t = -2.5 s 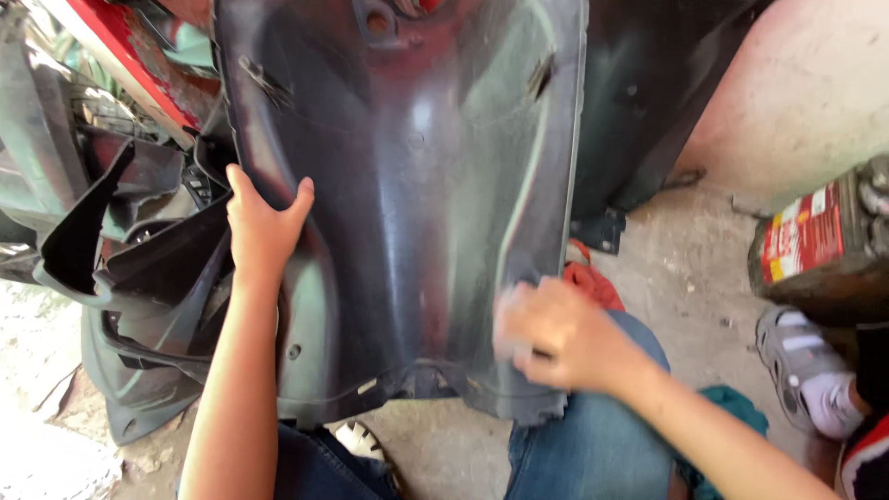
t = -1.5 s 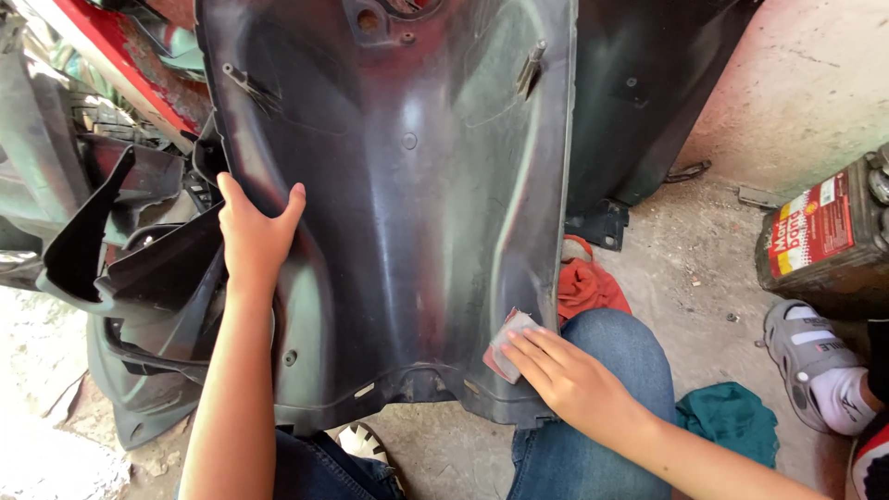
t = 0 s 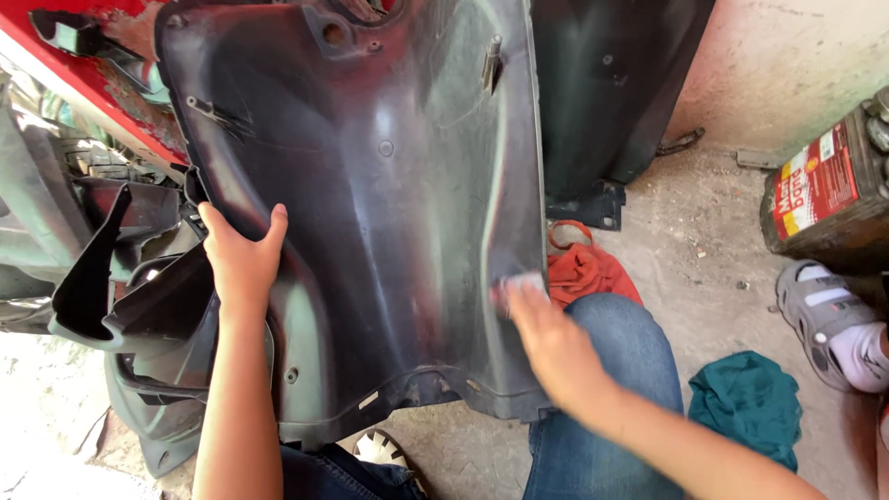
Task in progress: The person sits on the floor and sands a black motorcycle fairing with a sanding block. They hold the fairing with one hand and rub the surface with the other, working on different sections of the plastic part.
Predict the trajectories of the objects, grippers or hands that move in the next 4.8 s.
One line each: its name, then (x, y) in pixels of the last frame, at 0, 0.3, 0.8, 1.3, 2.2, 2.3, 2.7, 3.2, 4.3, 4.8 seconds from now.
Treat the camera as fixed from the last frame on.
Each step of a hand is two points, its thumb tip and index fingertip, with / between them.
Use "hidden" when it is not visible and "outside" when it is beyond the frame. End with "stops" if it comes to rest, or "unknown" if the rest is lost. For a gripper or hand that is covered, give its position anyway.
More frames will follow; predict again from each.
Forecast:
small grey sanding block: (520, 293) (520, 286) (499, 298) (515, 239) (519, 296) (512, 307) (499, 352) (520, 321) (526, 348) (527, 343)
left hand: (283, 209)/(207, 203) (285, 210)/(207, 203) (287, 210)/(209, 202) (287, 212)/(208, 205) (283, 211)/(204, 205) (282, 210)/(203, 204) (281, 209)/(204, 202) (280, 211)/(201, 204) (340, 244)/(326, 204) (344, 242)/(323, 204)
right hand: (527, 340)/(507, 299) (525, 332)/(503, 291) (515, 324)/(487, 290) (516, 286)/(491, 256) (533, 338)/(503, 306) (529, 347)/(500, 315) (528, 381)/(492, 348) (537, 373)/(505, 340) (544, 399)/(511, 365) (540, 401)/(507, 364)

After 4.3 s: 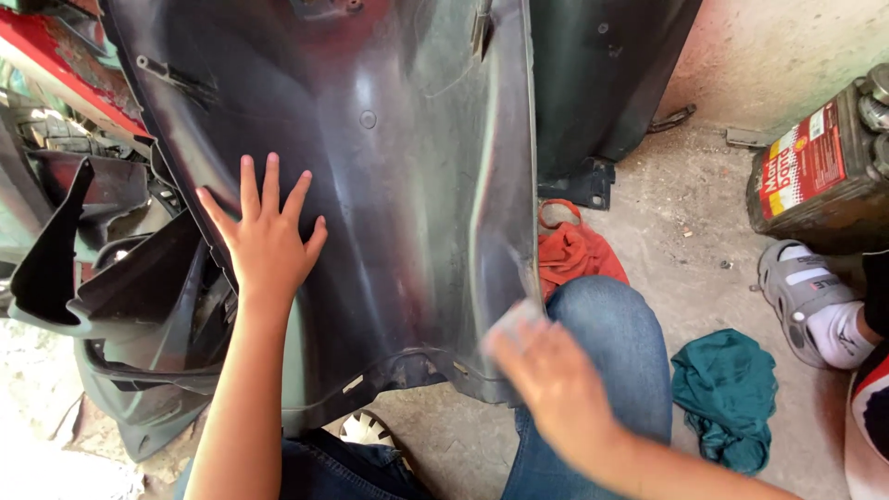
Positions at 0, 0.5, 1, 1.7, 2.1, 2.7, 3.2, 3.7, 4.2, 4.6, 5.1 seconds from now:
small grey sanding block: (514, 328) (515, 323) (497, 364) (502, 343) (509, 303) (495, 303) (497, 299) (488, 278) (486, 275) (469, 289) (458, 328)
left hand: (318, 219)/(302, 176) (322, 217)/(299, 176) (310, 213)/(297, 177) (298, 206)/(280, 168) (300, 208)/(279, 172) (304, 208)/(280, 168) (304, 206)/(279, 166) (320, 211)/(277, 161) stops
right hand: (531, 379)/(499, 345) (528, 381)/(495, 344) (523, 389)/(489, 356) (531, 368)/(497, 336) (527, 352)/(492, 320) (521, 341)/(485, 306) (520, 334)/(486, 299) (510, 311)/(477, 279) (504, 317)/(472, 286) (487, 323)/(467, 309) (453, 356)/(460, 328)

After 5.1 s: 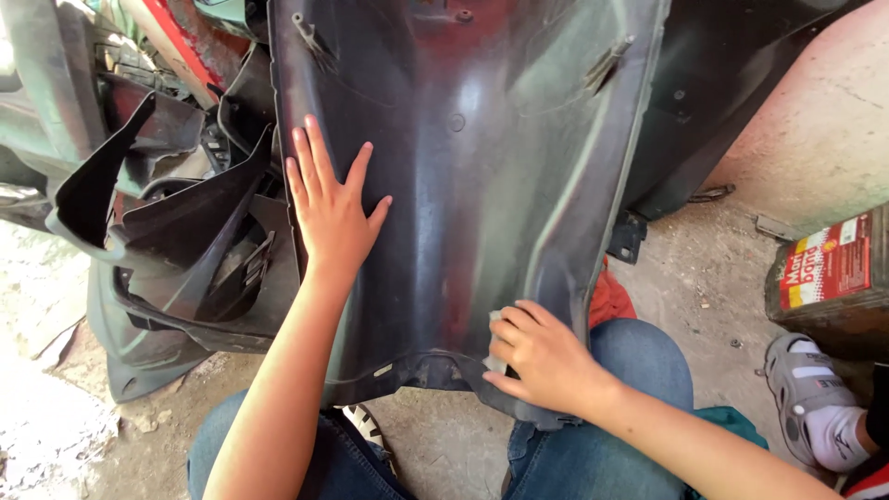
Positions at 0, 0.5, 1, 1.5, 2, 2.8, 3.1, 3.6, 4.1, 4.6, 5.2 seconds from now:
small grey sanding block: (501, 342) (506, 287) (520, 247) (489, 326) (497, 306) (515, 279) (499, 331) (514, 232) (481, 291) (492, 304) (514, 290)
right hand: (491, 368)/(504, 342) (497, 315)/(511, 296) (501, 284)/(509, 269) (493, 346)/(499, 324) (497, 319)/(504, 298) (512, 318)/(513, 293) (507, 343)/(503, 314) (505, 267)/(507, 250) (490, 302)/(495, 289) (503, 321)/(499, 294) (509, 314)/(521, 298)

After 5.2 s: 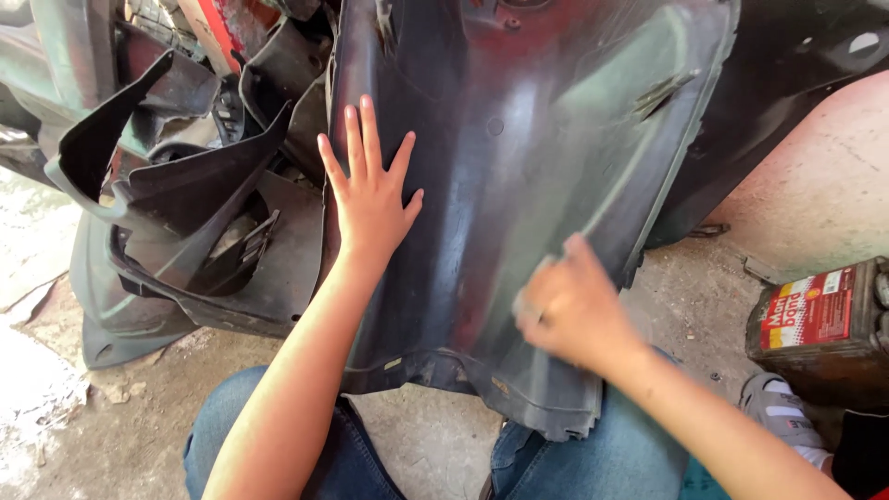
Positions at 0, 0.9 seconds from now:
small grey sanding block: (529, 297) (528, 316)

